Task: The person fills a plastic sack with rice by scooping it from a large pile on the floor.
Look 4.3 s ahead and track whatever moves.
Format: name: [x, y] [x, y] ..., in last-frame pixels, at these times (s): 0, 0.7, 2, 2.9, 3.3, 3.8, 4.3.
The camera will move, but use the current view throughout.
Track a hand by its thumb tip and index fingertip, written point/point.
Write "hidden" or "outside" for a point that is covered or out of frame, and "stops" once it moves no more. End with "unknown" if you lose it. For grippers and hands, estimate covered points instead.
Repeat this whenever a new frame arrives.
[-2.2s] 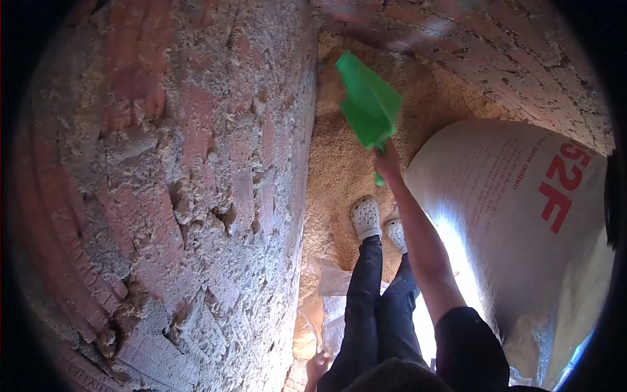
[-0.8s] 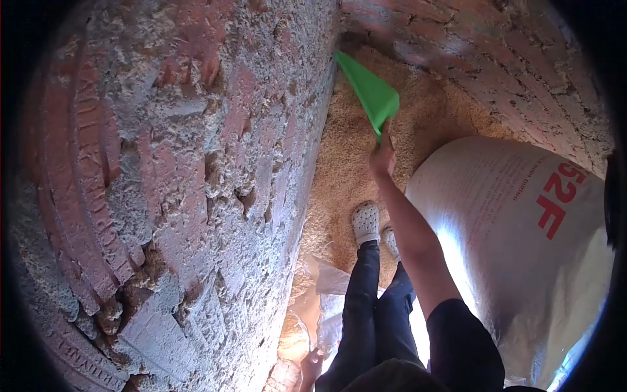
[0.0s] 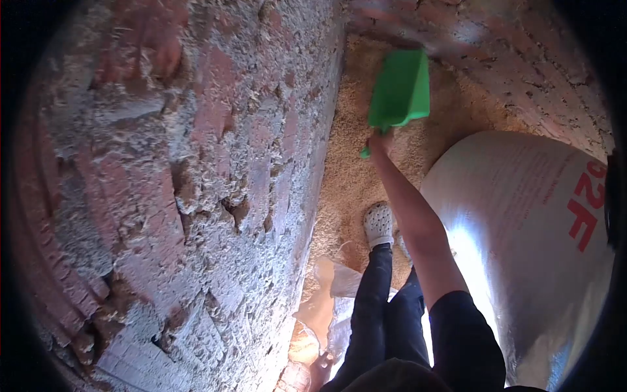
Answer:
green plastic dustpan scoop: [400, 91] [402, 132] [334, 322] [398, 143] [369, 244] [336, 328] [334, 353]
open white woven plastic sack: [329, 304] [336, 320] [385, 361] [370, 345] [375, 367] [383, 366] [370, 377]
left hand: [332, 361]/[328, 353] [344, 370]/[341, 362] [384, 391]/[377, 391] [364, 382]/[356, 383] outside outside outside
right hand: [384, 134]/[402, 120] [398, 193]/[417, 170] [362, 323]/[351, 321] [407, 179]/[413, 167] [387, 271]/[386, 264] [353, 341]/[352, 336] [365, 355]/[361, 354]

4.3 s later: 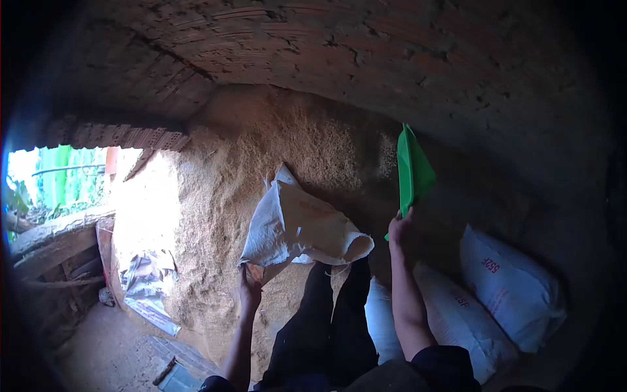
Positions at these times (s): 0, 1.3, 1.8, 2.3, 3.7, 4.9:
green plastic dustpan scoop: [413, 170] [295, 198] [223, 273] [218, 270] [198, 249] [266, 254]
open white woven plastic sack: [297, 227] [198, 388] outside [192, 348] [199, 312] [214, 309]
left hand: [255, 284]/[241, 265] outside unknown
right hand: [401, 211]/[412, 204] [331, 223]/[335, 216] [244, 274]/[246, 267] [242, 267]/[242, 263] [223, 246]/[222, 244] [293, 250]/[293, 245]

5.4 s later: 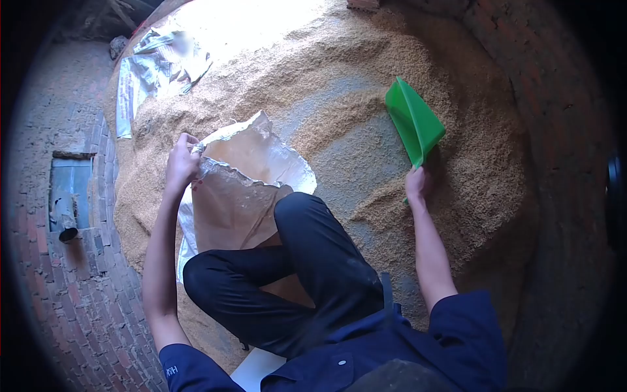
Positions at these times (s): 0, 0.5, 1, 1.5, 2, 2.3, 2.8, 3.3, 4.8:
green plastic dustpan scoop: [413, 122] [319, 141] [442, 123] [486, 314] [445, 321] [456, 277] [467, 229] [460, 219] [433, 130]
open white woven plastic sack: [243, 191] [257, 179] [281, 172] [324, 163] [316, 162] [312, 165] [322, 164] [323, 171] [340, 131]
left hand: [201, 147]/[193, 143] [224, 126]/[219, 116] [268, 95]/[260, 91] [328, 81]/[328, 68] [324, 104]/[324, 94] [320, 106]/[321, 92] [333, 110]/[329, 99] [345, 126]/[347, 112] [421, 39]/[422, 33]
right hand: [412, 165]/[413, 174] [342, 179]/[348, 176] [435, 158]/[427, 171] [473, 340]/[469, 340] [441, 346]/[437, 349] [455, 286]/[452, 288] [467, 227]/[464, 231] [461, 226]/[458, 230] [429, 159]/[431, 161]

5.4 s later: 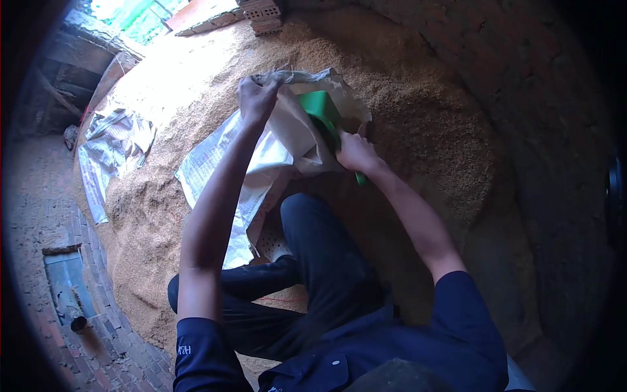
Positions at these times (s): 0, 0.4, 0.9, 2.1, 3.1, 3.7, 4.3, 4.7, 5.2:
green plastic dustpan scoop: [321, 115] [351, 106] [411, 271] [403, 126] [504, 251] [467, 188] [437, 150] [374, 120] [506, 253]
open white woven plastic sack: [271, 152] [269, 152] [275, 142] [279, 142] [306, 136] [304, 139] [299, 141] [298, 141] [310, 146]
left hand: [277, 80]/[265, 87] [250, 102]/[247, 87] [229, 95]/[233, 76] [298, 101]/[293, 67] [302, 89]/[300, 64] [330, 93]/[330, 72] [335, 97]/[329, 69] [318, 84]/[309, 60] [319, 79]/[297, 57]
right hand: [344, 149]/[340, 128] [379, 150]/[381, 129] [416, 297]/[412, 300] [403, 144]/[403, 150] [483, 252]/[479, 252] [442, 186]/[445, 190] [425, 168]/[425, 173] [394, 170]/[401, 167] [488, 252]/[487, 252]

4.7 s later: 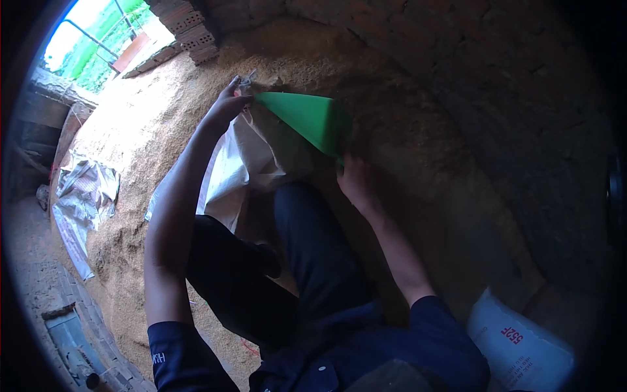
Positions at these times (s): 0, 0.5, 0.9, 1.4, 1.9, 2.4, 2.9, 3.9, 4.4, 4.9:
green plastic dustpan scoop: [309, 120] [481, 212] [446, 162] [399, 138] [298, 110] [395, 175] [331, 101] [449, 157] [382, 116] [325, 111]
open white woven plastic sack: [245, 157] [258, 159] [255, 157] [245, 161] [247, 158] [244, 164] [235, 159] [243, 160] [241, 158] [239, 156]
left hand: [251, 100]/[240, 80] [253, 95]/[230, 78] [256, 102]/[241, 78] [262, 107]/[270, 87] [262, 96]/[260, 80] [263, 107]/[259, 87] [261, 109]/[258, 85] [253, 103]/[244, 80] [257, 107]/[248, 82] [259, 94]/[246, 75]
right hand: [338, 161]/[345, 157] [462, 216]/[461, 217] [426, 170]/[427, 173] [384, 150]/[386, 155] [323, 157]/[329, 147] [376, 201]/[379, 201] [323, 138]/[325, 142] [429, 155]/[429, 153] [364, 133]/[369, 135] [325, 144]/[332, 146]

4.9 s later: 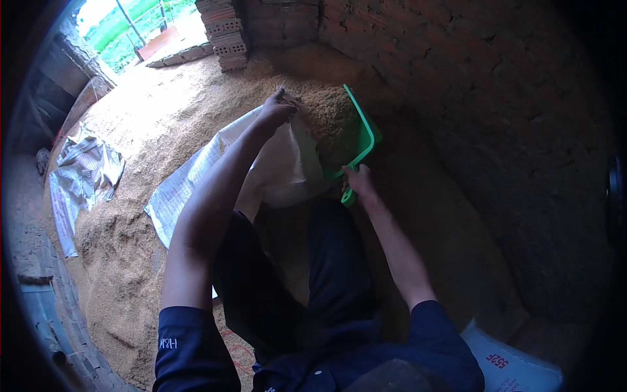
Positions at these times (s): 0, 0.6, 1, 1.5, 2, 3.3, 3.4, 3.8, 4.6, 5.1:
green plastic dustpan scoop: [349, 137] [261, 105] [271, 123] [405, 178] [405, 188] stops
open white woven plastic sack: [263, 165] [238, 166] [227, 174] [236, 175] [239, 178] [135, 221] [151, 217] [179, 223] [192, 199] [186, 184]
left hand: [294, 110]/[282, 91] [187, 112]/[189, 103] [180, 125]/[173, 117] [231, 105]/[218, 107] [223, 123]/[229, 119] [64, 160]/[66, 156] [95, 156]/[95, 152] [167, 151]/[163, 148] [186, 123]/[191, 121] [166, 99]/[169, 104]
right hand: [343, 167]/[349, 170] [302, 136]/[293, 105] [320, 141]/[311, 114] [411, 206]/[409, 208] [328, 152]/[328, 170] [208, 143]/[204, 155] [235, 162]/[232, 171] [243, 159]/[253, 147] [353, 200]/[357, 199] [375, 265]/[378, 264]

